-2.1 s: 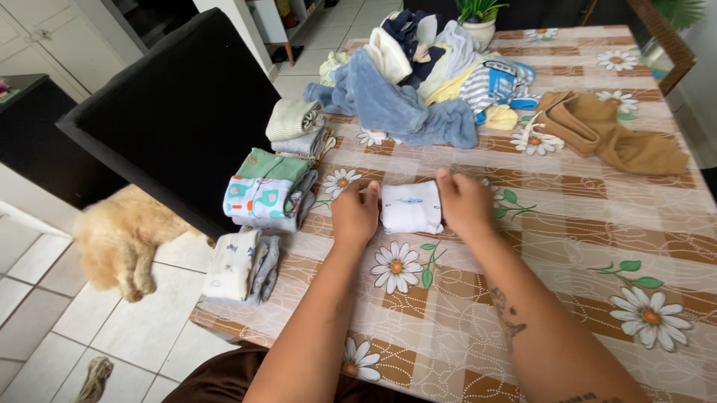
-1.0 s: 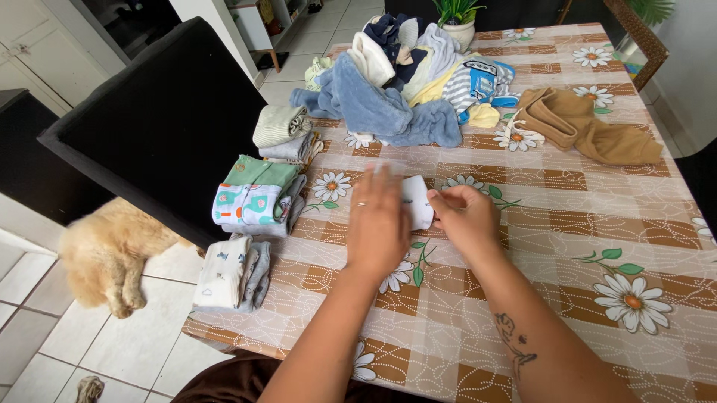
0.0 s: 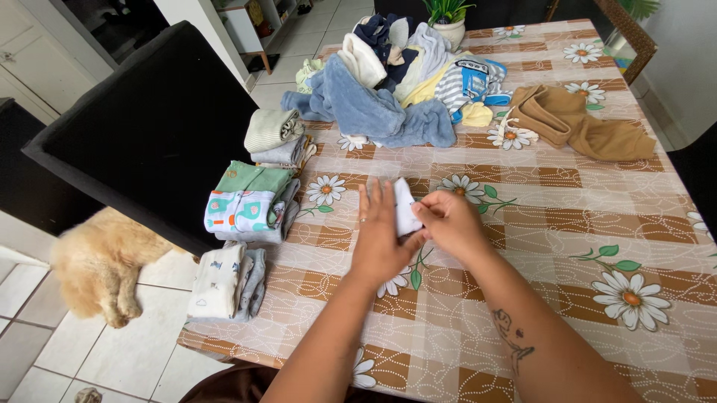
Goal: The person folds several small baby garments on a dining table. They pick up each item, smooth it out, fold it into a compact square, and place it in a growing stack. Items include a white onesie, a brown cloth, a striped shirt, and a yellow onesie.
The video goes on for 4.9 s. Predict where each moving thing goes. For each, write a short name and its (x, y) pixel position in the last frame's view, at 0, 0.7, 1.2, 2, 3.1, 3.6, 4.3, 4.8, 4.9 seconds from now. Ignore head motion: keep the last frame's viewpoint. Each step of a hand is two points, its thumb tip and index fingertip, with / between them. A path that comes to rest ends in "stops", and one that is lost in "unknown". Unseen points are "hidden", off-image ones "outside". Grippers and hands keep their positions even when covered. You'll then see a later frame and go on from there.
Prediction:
folded white onesie: (404, 208) (390, 208) (414, 202) (364, 181) (317, 147) stops
brown drawstring baby pants: (574, 124) (574, 124) (574, 124) (574, 124) (574, 124) (574, 124) (474, 164) (504, 145) (516, 148)
left hand: (422, 230)/(383, 182) (364, 195)/(355, 206) (414, 204)/(393, 182) (380, 205)/(373, 172) (412, 202)/(395, 168) (429, 196)/(413, 170) (441, 194)/(414, 135) (443, 117)/(440, 89) (465, 85)/(465, 41)
right hand: (416, 206)/(420, 206) (411, 178)/(419, 188) (428, 178)/(428, 178) (420, 181)/(419, 178) (416, 182)/(415, 181) (499, 138)/(511, 112) (493, 133)/(500, 104) (677, 26)/outside outside

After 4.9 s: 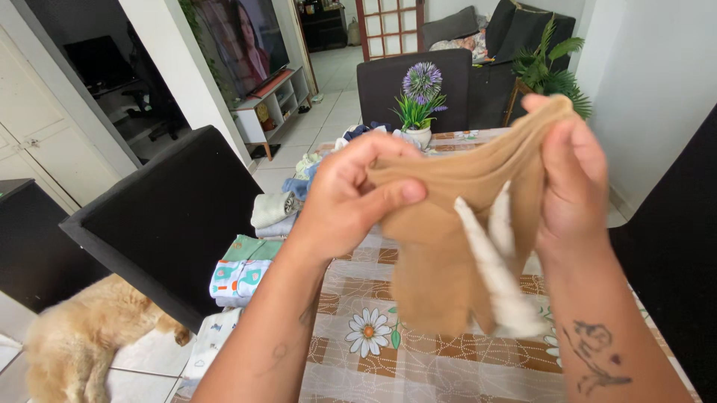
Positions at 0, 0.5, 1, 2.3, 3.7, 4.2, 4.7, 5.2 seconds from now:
brown drawstring baby pants: (459, 229) (429, 235) (407, 218) (425, 299) (437, 300) (388, 299) (392, 291) (378, 310)
left hand: (410, 195)/(409, 171) (426, 177)/(405, 162) (412, 158)/(382, 144) (362, 297)/(345, 308) (452, 322)/(430, 284) (434, 317)/(418, 280) (434, 334)/(413, 302) (391, 348)/(381, 332)
right hand: (553, 140)/(523, 122) (462, 184)/(445, 176) (448, 248)/(440, 252) (497, 282)/(507, 280) (467, 288)/(471, 258) (422, 282)/(436, 277) (455, 293)/(420, 278) (405, 319)/(397, 299)

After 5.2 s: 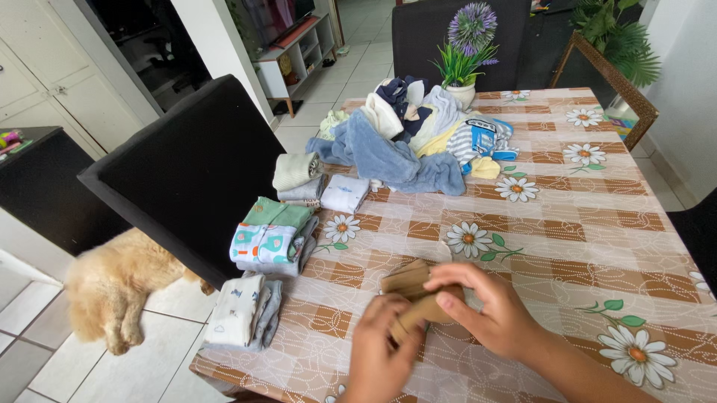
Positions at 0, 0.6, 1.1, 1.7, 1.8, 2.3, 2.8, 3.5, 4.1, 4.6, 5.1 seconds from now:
brown drawstring baby pants: (420, 296) (408, 286) (404, 293) (369, 318) (369, 318) (369, 318) (369, 318) (328, 341) (277, 317) (263, 313) (263, 313)
stack of folded cream-print and gray clothes: (243, 312) (243, 312) (243, 312) (269, 307) (280, 314) (377, 252) (393, 262) (290, 296) (236, 298) (236, 286) (236, 286)
left hand: (421, 328)/(411, 310) (392, 264)/(367, 269) (447, 322)/(412, 269) (263, 313)/(244, 319) (278, 321)/(262, 322) (368, 252)/(343, 238) (406, 256)/(363, 225) (325, 328)/(322, 279) (297, 309)/(260, 260) (427, 249)/(409, 219) (427, 255)/(410, 230)
right hand: (441, 300)/(432, 276) (419, 253)/(427, 248) (432, 254)/(436, 245) (371, 317)/(360, 269) (373, 318)/(367, 268) (407, 251)/(407, 219) (428, 231)/(432, 239) (456, 235)/(452, 235) (444, 244)/(441, 245) (447, 226)/(454, 213) (471, 138)/(471, 135)

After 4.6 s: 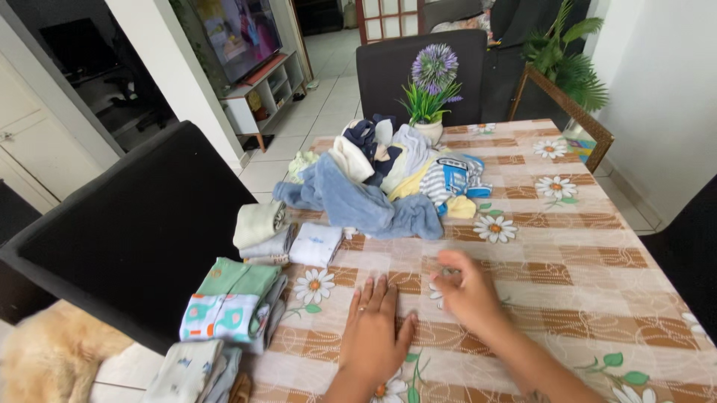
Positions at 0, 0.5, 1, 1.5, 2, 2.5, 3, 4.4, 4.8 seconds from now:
gray striped onesie with blue trim: (453, 179) (451, 179) (490, 149) (530, 355) (550, 371) outside outside (428, 284) (411, 288)
left hand: (413, 313)/(392, 279) (414, 316)/(393, 286) (409, 316)/(391, 291) (394, 328)/(394, 316) (403, 340)/(401, 344) outside/(554, 378) (434, 352)/(440, 301) (338, 180)/(326, 167) (320, 176)/(306, 176)
right hand: (434, 279)/(440, 263) (451, 181)/(451, 177) (521, 97)/(510, 90) (562, 323)/(565, 309) (544, 324)/(556, 317) outside (558, 372)/(554, 343) (523, 198)/(508, 172) (517, 223)/(483, 194)

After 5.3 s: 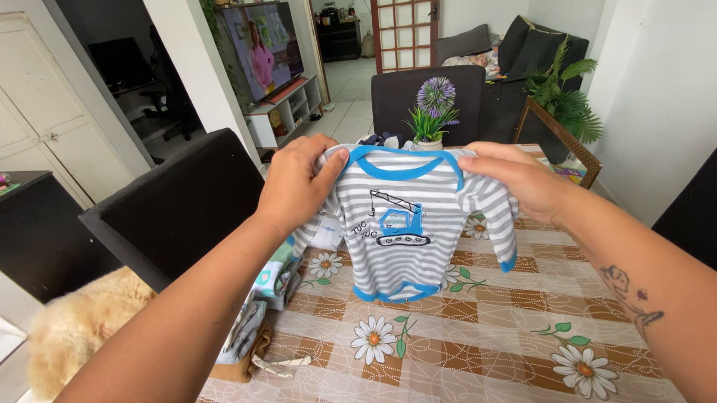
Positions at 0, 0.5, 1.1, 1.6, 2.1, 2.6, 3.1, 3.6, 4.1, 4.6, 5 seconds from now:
gray striped onesie with blue trim: (399, 222) (406, 147) (429, 230) (453, 184) (540, 196) (452, 313) (440, 300) (442, 301) (439, 298) (432, 291) (437, 298)
left hand: (345, 155)/(338, 154) (355, 159)/(352, 137) (355, 137)/(338, 146) (360, 136)/(354, 132) (444, 130)/(444, 137) (378, 256)/(379, 243) (418, 306)/(409, 275) (413, 297)/(400, 271) (410, 297)/(400, 269) (413, 295)/(404, 269) (404, 390)/(399, 353)
right hand: (466, 171)/(450, 168) (466, 122)/(466, 112) (518, 141)/(518, 139) (547, 139)/(548, 134) (645, 152)/(650, 148) (431, 381)/(422, 370) (458, 282)/(461, 254) (477, 257)/(481, 256) (474, 251)/(477, 254) (428, 289)/(425, 261) (486, 335)/(493, 324)

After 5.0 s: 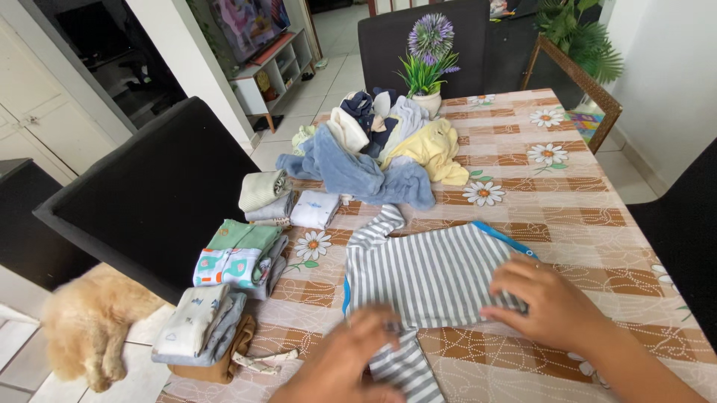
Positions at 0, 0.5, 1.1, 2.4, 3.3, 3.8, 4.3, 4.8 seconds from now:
gray striped onesie with blue trim: (431, 275) (427, 280) (423, 271) (422, 272) (402, 275) (414, 273) (420, 268) (408, 280)
left hand: (393, 384)/(388, 341) (367, 370)/(369, 367) (376, 298)/(342, 247) (400, 339)/(375, 299) (382, 317)/(349, 275) (374, 310)/(360, 286) (368, 231)/(355, 221) (340, 277)/(345, 255)
right hand: (486, 315)/(493, 301) (508, 309)/(496, 299) (488, 269)/(483, 256) (368, 242)/(365, 224) (422, 280)/(412, 279) (455, 274)/(437, 270) (465, 242)/(462, 232) (429, 261)/(426, 250)

